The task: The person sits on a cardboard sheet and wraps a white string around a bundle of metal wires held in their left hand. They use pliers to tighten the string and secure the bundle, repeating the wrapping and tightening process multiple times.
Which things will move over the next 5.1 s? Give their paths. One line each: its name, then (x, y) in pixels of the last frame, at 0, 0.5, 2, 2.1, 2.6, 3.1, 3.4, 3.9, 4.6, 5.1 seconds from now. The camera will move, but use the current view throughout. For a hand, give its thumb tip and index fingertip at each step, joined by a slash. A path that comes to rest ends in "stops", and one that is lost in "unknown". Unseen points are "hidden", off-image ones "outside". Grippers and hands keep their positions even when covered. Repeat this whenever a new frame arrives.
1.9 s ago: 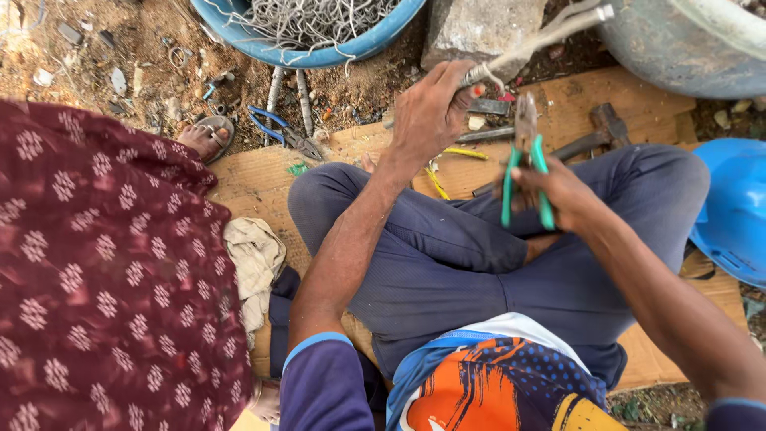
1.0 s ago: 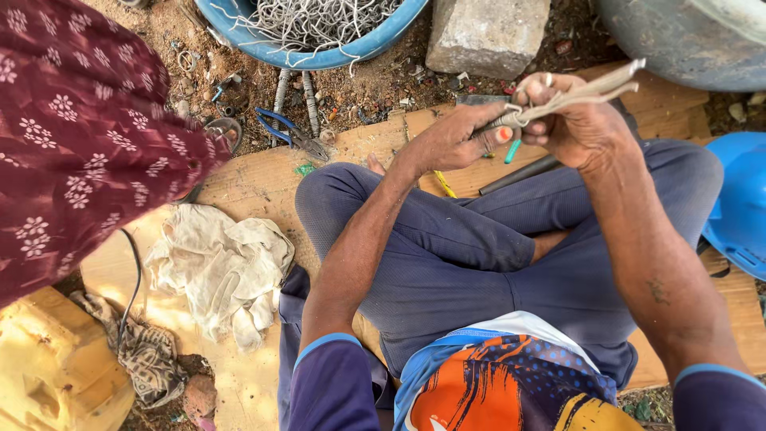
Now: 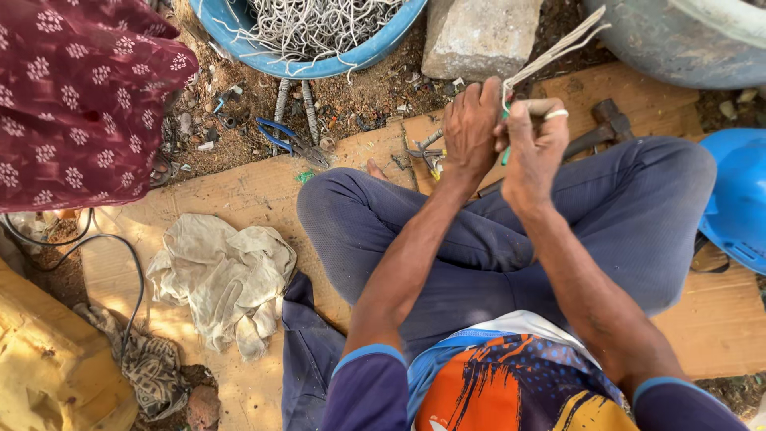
bundle of white wires with coiled end: (505, 86) (521, 83) (530, 107) (526, 96) (523, 97) (528, 98) (511, 84) (532, 98) (534, 103) (528, 88)
single white wire strand: (527, 115) (552, 102) (486, 113) (514, 111) (548, 102) (560, 110) (543, 122) (583, 112) (596, 105) (582, 107)
left hand: (506, 97)/(498, 91) (525, 91)/(523, 84) (529, 122)/(527, 136) (526, 113)/(523, 115) (521, 112)/(525, 97) (531, 105)/(529, 95) (525, 91)/(519, 70) (530, 109)/(537, 117) (523, 116)/(544, 125) (536, 93)/(530, 81)
right hand: (522, 104)/(523, 114) (564, 93)/(551, 104) (552, 84)/(546, 79) (557, 68)/(553, 65) (586, 83)/(566, 80) (592, 93)/(577, 100) (535, 111)/(523, 122) (635, 89)/(609, 111) (690, 65)/(656, 100) (565, 90)/(549, 127)

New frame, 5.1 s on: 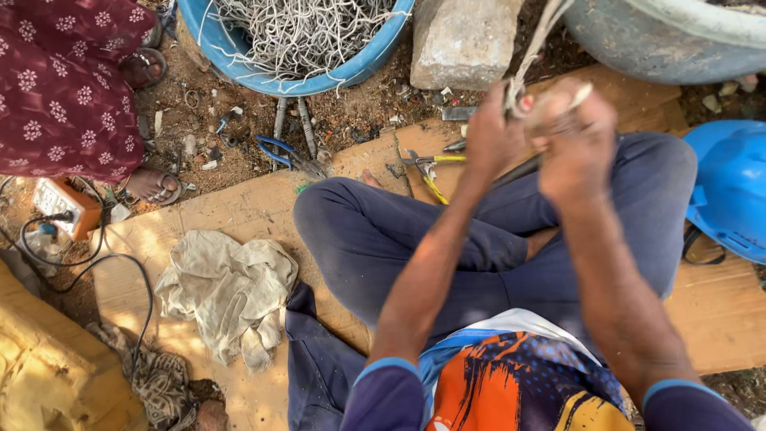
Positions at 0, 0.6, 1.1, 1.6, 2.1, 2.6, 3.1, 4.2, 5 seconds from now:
bundle of white wires with coiled end: (515, 91) (465, 81) (486, 91) (492, 74) (489, 77) (474, 83) (482, 70) (434, 55) (450, 63)
single white wire strand: (563, 105) (440, 131) (572, 104) (550, 89) (578, 75) (528, 112) (558, 138) (427, 156) (413, 150)
left hand: (522, 96)/(517, 85) (479, 81)/(465, 62) (492, 110)/(503, 115) (482, 80)/(500, 75) (489, 82)/(507, 84) (477, 91)/(480, 78) (484, 82)/(479, 73) (448, 63)/(436, 49) (457, 76)/(439, 56)
right hand: (545, 91)/(534, 127) (422, 177)/(430, 181) (686, 72)/(649, 104) (617, 59)/(602, 89) (715, 21)/(670, 78) (581, 92)/(567, 96) (554, 127)/(556, 132) (444, 217)/(442, 223) (424, 228)/(429, 232)

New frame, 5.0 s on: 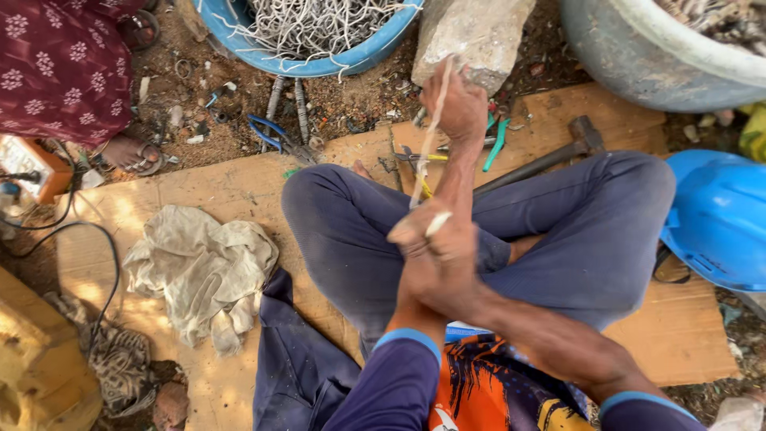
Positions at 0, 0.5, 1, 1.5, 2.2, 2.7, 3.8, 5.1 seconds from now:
bundle of white wires with coiled end: (461, 67) (465, 98) (458, 61) (453, 79) (446, 74) (445, 63) (428, 70) (451, 67)
single white wire strand: (427, 146) (598, 110) (483, 171) (586, 98) (588, 115) (515, 170) (567, 129) (578, 139)
left hand: (467, 81)/(451, 59) (462, 108)/(476, 110) (461, 72)/(454, 42) (462, 84)/(452, 64) (444, 91)/(434, 65) (442, 67)/(456, 63) (428, 78)/(443, 85) (463, 95)/(445, 75)
right hand: (430, 226)/(434, 231) outside/(741, 119) (520, 213)/(521, 225) (748, 94)/(715, 109) (485, 87)/(501, 74) (464, 116)/(464, 107) (472, 103)/(482, 99) (484, 112)/(493, 119)

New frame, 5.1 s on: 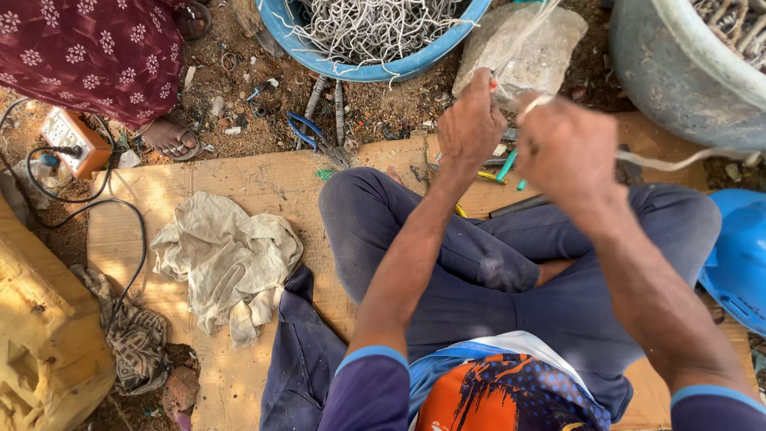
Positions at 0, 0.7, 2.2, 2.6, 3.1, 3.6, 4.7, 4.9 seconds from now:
bundle of white wires with coiled end: (494, 75) (494, 78) (520, 114) (494, 92) (503, 95) (506, 97) (493, 88) (488, 93)
single white wire strand: (622, 156) (627, 124) (585, 96) (605, 161) (574, 84) (587, 85) (591, 120) (593, 157)
left hand: (503, 103)/(487, 83) (495, 90)/(487, 86) (510, 128)/(526, 138) (497, 106)/(492, 101) (505, 99)/(508, 100) (505, 104)/(517, 117) (499, 92)/(491, 96) (492, 102)/(481, 99)
right hand: (526, 122)/(535, 130) (525, 111)/(526, 108) (591, 87)/(588, 93) (516, 151)/(518, 155) (569, 83)/(572, 90) (588, 88)/(594, 100) (533, 122)/(537, 132) (512, 146)/(518, 149)

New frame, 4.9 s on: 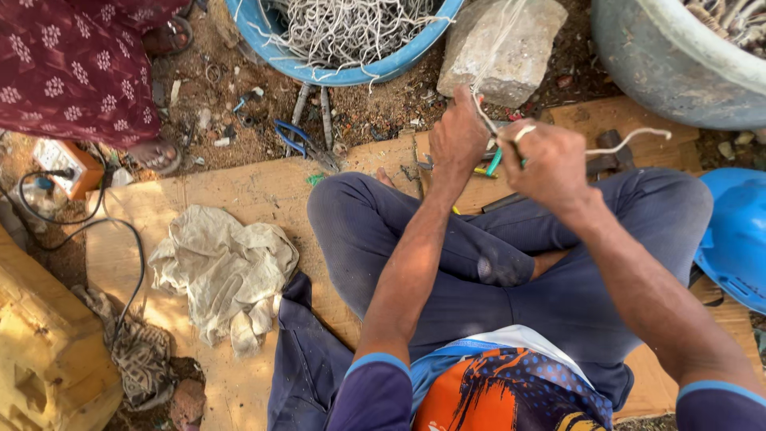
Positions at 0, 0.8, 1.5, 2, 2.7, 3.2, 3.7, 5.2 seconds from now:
bundle of white wires with coiled end: (475, 90) (476, 114) (502, 108) (511, 136) (529, 147) (499, 140) (508, 146) (436, 121)
single white wire strand: (580, 150) (584, 97) (568, 127) (555, 146) (563, 146) (559, 110) (544, 155) (541, 86)
left hand: (479, 99)/(469, 96) (483, 120)/(475, 122) (521, 115)/(512, 121) (528, 145)/(526, 142) (558, 167)/(537, 144) (513, 145)/(509, 138) (507, 155)/(510, 140) (446, 132)/(453, 118)
right hand: (500, 142)/(505, 145) (588, 97)/(575, 92) (553, 131)/(536, 116) (619, 89)/(599, 96) (666, 82)/(628, 108) (623, 81)/(597, 89) (531, 161)/(526, 155) (645, 23)/(587, 65)

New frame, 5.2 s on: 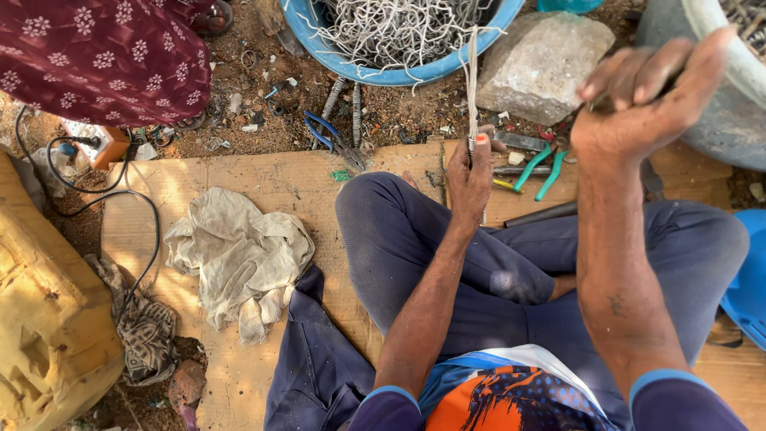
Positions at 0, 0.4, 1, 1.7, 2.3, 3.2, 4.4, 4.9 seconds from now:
bundle of white wires with coiled end: (473, 129) (481, 124) (514, 127) (518, 128) (511, 135) (506, 143) (544, 134) (541, 139)
green-handled pliers: (547, 162) (547, 162) (547, 162) (557, 158) (559, 157) (666, 163) (601, 164) (552, 168)
left hand: (483, 141)/(490, 127) (487, 134)/(482, 116) (515, 144)/(513, 116) (510, 146)/(530, 121) (495, 139)/(530, 139) (491, 141)/(519, 153) (525, 147)/(543, 123) (523, 146)/(551, 133)
right hand: (720, 49)/(647, 86) (599, 14)/(589, 18) (544, 145)/(553, 151) (559, 165)/(567, 159) (559, 164)/(571, 159) (609, 184)/(621, 131) (557, 175)/(554, 155) (519, 173)/(520, 168)

